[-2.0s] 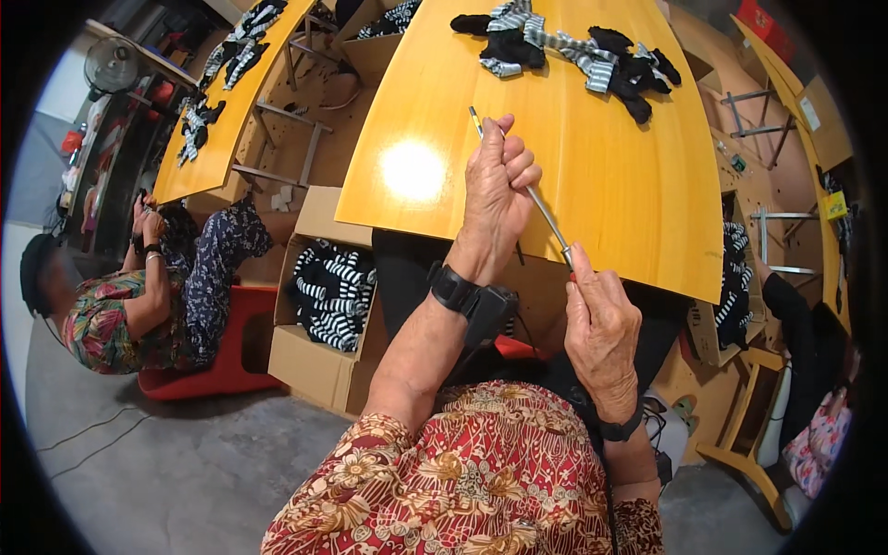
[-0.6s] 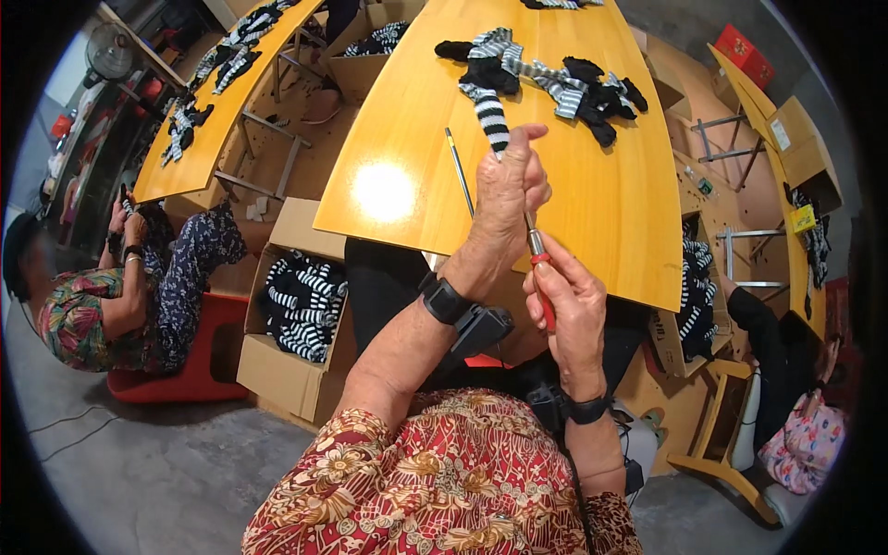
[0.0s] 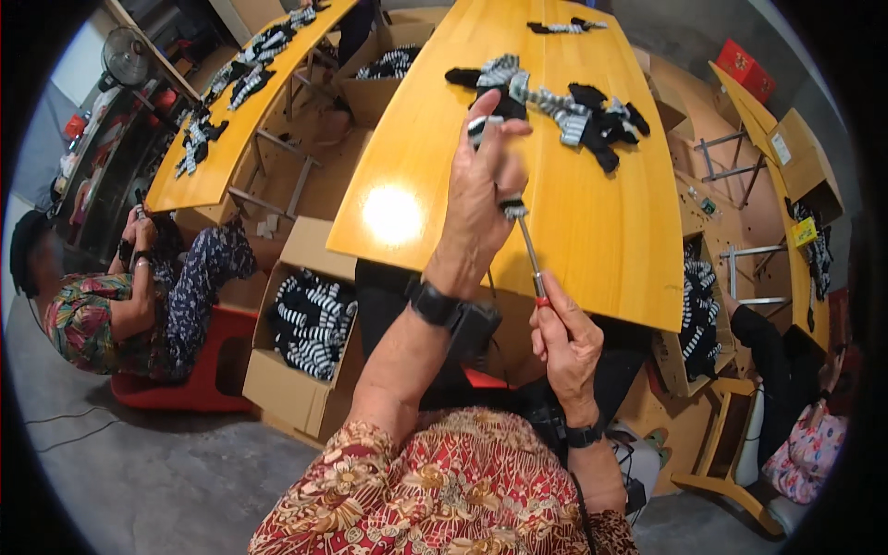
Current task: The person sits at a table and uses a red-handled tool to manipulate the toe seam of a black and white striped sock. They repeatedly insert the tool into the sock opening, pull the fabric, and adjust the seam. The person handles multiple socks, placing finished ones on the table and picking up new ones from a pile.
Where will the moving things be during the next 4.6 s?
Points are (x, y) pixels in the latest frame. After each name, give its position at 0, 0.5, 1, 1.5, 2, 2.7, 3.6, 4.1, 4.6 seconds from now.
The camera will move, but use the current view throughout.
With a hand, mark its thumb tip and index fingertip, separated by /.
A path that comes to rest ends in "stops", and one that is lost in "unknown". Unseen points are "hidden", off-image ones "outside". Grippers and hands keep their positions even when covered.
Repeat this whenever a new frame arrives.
red-handled screwdriver: (537, 277) (552, 282) (549, 281) (541, 295) (538, 297) (547, 284) (538, 286) (522, 290) (528, 297)
black and white striped sock: (494, 160) (505, 180) (505, 181) (509, 172) (487, 165) (505, 196) (478, 203) (481, 189) (499, 191)
left hand: (487, 121)/(498, 99) (502, 141)/(518, 118) (466, 128)/(519, 112) (483, 137)/(546, 123) (483, 148)/(515, 126) (461, 134)/(499, 113) (418, 135)/(460, 105) (424, 134)/(470, 103) (474, 150)/(514, 112)
right hand: (543, 318)/(544, 281) (565, 318)/(559, 282) (562, 322)/(558, 289) (549, 332)/(549, 297) (544, 333)/(547, 297) (548, 321)/(554, 286) (549, 326)/(548, 294) (530, 329)/(534, 291) (537, 333)/(539, 290)

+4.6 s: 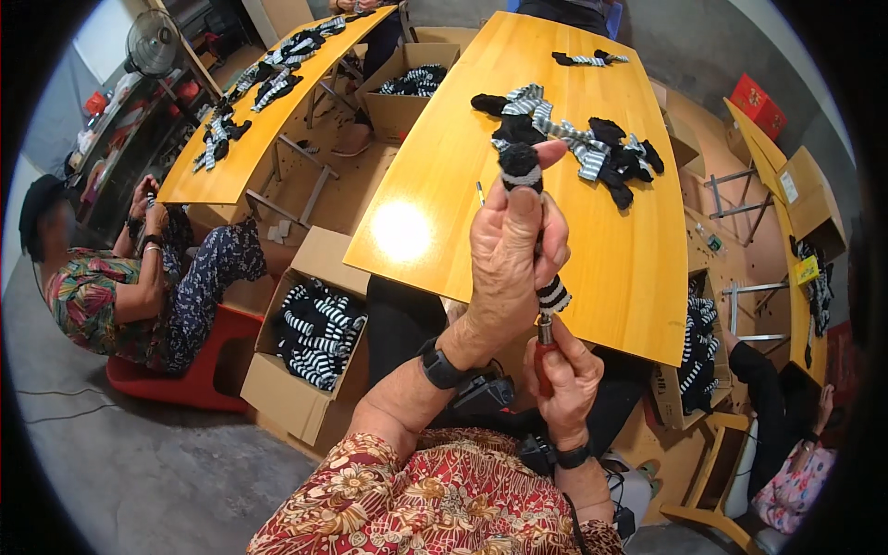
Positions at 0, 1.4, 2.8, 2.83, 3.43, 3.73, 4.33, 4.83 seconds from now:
red-handled screwdriver: (544, 323) (552, 326) (548, 328) (548, 328) (565, 337) (549, 332) (552, 325) (545, 326)
black and white striped sock: (534, 222) (534, 233) (517, 254) (512, 251) (523, 259) (522, 244) (499, 244) (511, 252)
left hand: (519, 183)/(553, 149) (518, 174)/(553, 198) (500, 199)/(540, 198) (486, 196)/(528, 193) (531, 199)/(564, 196) (547, 216)/(570, 223) (482, 176)/(537, 186) (522, 212)/(539, 208)
right hand: (550, 358)/(554, 317) (548, 353)/(556, 320) (547, 343)/(555, 312) (549, 342)/(557, 310) (567, 353)/(569, 321) (545, 346)/(554, 318) (558, 352)/(559, 320) (545, 340)/(552, 314)

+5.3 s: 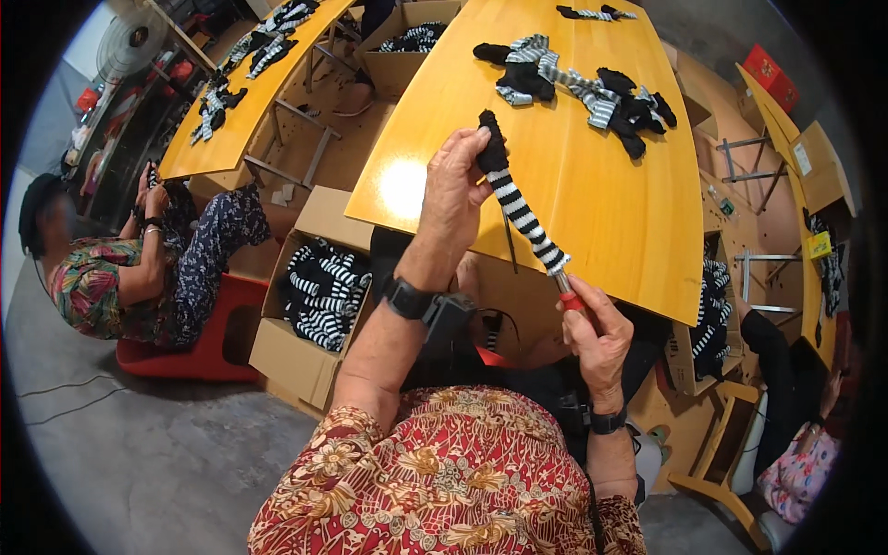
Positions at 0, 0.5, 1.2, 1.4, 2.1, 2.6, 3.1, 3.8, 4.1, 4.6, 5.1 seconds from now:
red-handled screwdriver: (563, 283) (570, 305) (572, 302) (584, 307) (568, 294) (564, 307) (571, 322) (556, 348) (555, 347) (554, 351) (552, 333)
black and white striped sock: (512, 198) (523, 208) (531, 195) (552, 205) (512, 183) (502, 204) (510, 236) (503, 262) (498, 265) (479, 256) (509, 224)
left hand: (477, 131)/(488, 132) (465, 141)/(482, 135) (540, 203)/(532, 203) (562, 233)/(561, 227) (435, 149)/(434, 145) (491, 156)/(474, 90) (460, 198)/(476, 186) (463, 232)/(467, 223) (455, 230)/(458, 222) (430, 221)/(431, 211) (452, 188)/(439, 176)
right hand: (571, 315)/(573, 280) (589, 328)/(575, 292) (579, 318)/(575, 281) (598, 320)/(593, 277) (578, 321)/(576, 286) (567, 326)/(570, 288) (578, 335)/(574, 300) (556, 359)/(547, 330) (557, 360)/(548, 328) (558, 374)/(549, 339) (557, 362)/(551, 321)

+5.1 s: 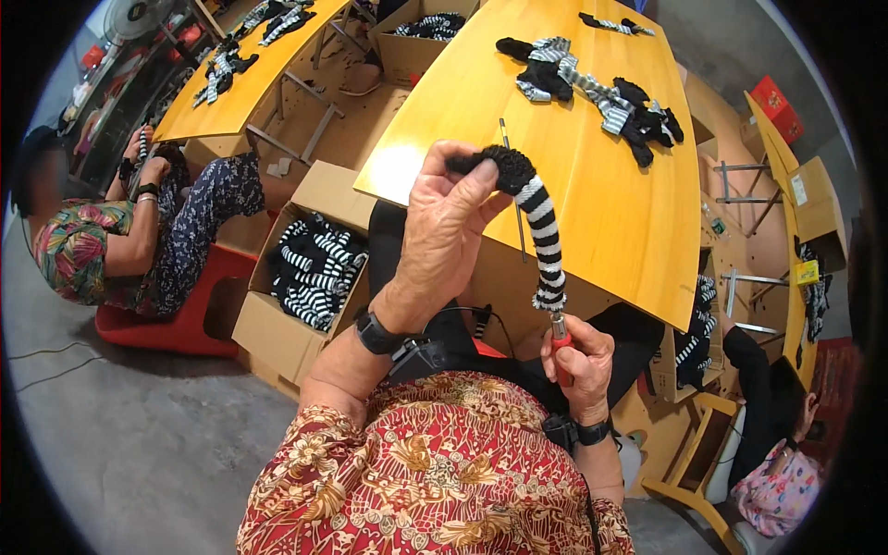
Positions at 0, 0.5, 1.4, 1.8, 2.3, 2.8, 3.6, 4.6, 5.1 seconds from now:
red-handled screwdriver: (558, 325) (569, 343) (562, 326) (559, 321) (576, 309) (581, 316) (579, 343) (565, 298) (575, 307)
black and white striped sock: (538, 211) (553, 229) (552, 209) (540, 209) (557, 193) (584, 227) (560, 233) (564, 207) (570, 214)
left hand: (487, 168)/(473, 156) (530, 194)/(536, 164) (530, 179)/(508, 150) (520, 182)/(493, 154) (520, 163)/(512, 133) (560, 219)/(550, 158) (525, 185)/(522, 155) (534, 171)/(545, 167) (546, 171)/(546, 168)
right hand: (560, 354)/(558, 313) (566, 357)/(562, 320) (559, 349)/(565, 315) (557, 348)/(566, 314) (573, 333)/(585, 298) (570, 326)/(584, 294) (579, 359)/(579, 322) (556, 314)/(572, 284) (569, 315)/(585, 285)

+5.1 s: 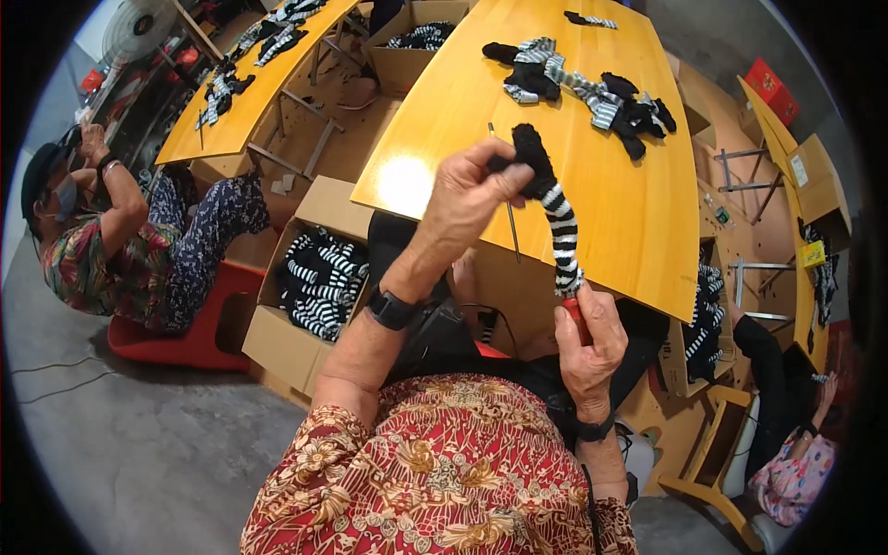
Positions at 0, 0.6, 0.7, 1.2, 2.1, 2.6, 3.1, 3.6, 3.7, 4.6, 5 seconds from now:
red-handled screwdriver: (570, 301) (567, 302) (560, 304) (562, 303) (546, 301) (563, 286) (554, 283) (563, 290) (568, 293) (559, 281) (570, 269)
black and white striped sock: (556, 208) (544, 203) (547, 201) (549, 208) (541, 199) (553, 190) (551, 186) (541, 184) (536, 180) (552, 187) (538, 152)
left hand: (529, 168)/(530, 165) (517, 152)/(523, 161) (523, 153)/(529, 162) (519, 161)/(527, 165) (519, 167)/(524, 158) (527, 160)/(535, 155) (526, 151)/(535, 143) (511, 130)/(527, 131) (509, 123)/(524, 124) (526, 147)/(526, 156) (517, 117)/(525, 118)
right hand: (565, 310)/(579, 278) (564, 313)/(574, 279) (559, 318)/(568, 283) (557, 320)/(569, 283) (549, 309)/(559, 262) (564, 296)/(571, 251) (555, 295)/(566, 251) (562, 302)/(571, 264) (564, 308)/(571, 270) (560, 292)/(566, 256) (574, 285)/(580, 245)

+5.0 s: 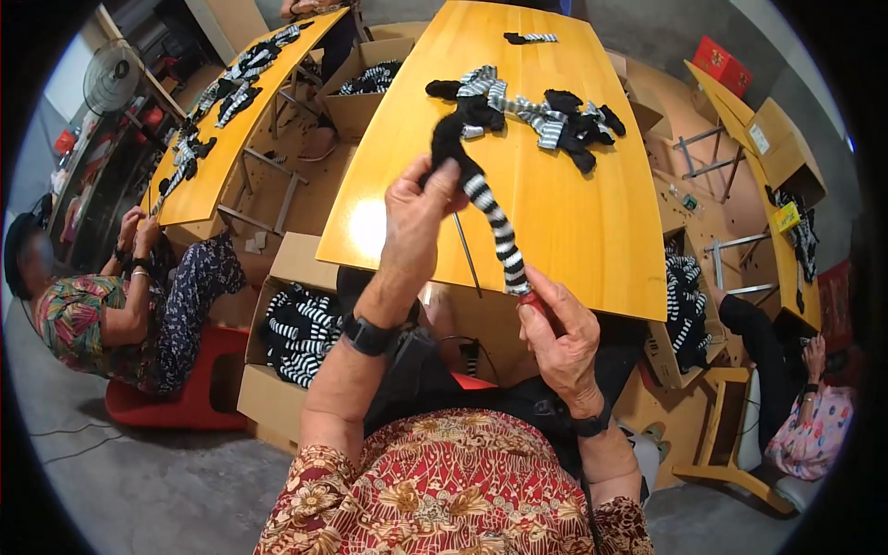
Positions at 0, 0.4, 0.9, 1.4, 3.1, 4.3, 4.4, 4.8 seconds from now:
red-handled screwdriver: (527, 297) (543, 313) (566, 240) (510, 196) stops
black and white striped sock: (479, 191) (486, 214) (394, 174) (451, 217) (256, 300) hidden hidden hidden
grey and white striped sock with black toe: hidden hidden hidden hidden hidden (566, 71) (556, 76) (569, 142)
left hand: (454, 162)/(462, 160) (440, 155)/(459, 156) (378, 132)/(403, 128) (459, 180)/(484, 192) (273, 319)/(272, 301) (327, 309)/(331, 302) (331, 303)/(335, 297) (368, 300)/(375, 290)
right hand: (532, 312)/(532, 274) (544, 327)/(539, 291) (576, 265)/(573, 243) (503, 184)/(502, 169) (481, 189)/(485, 194) (594, 49)/(589, 49) (587, 54)/(583, 57) (595, 188)/(585, 179)

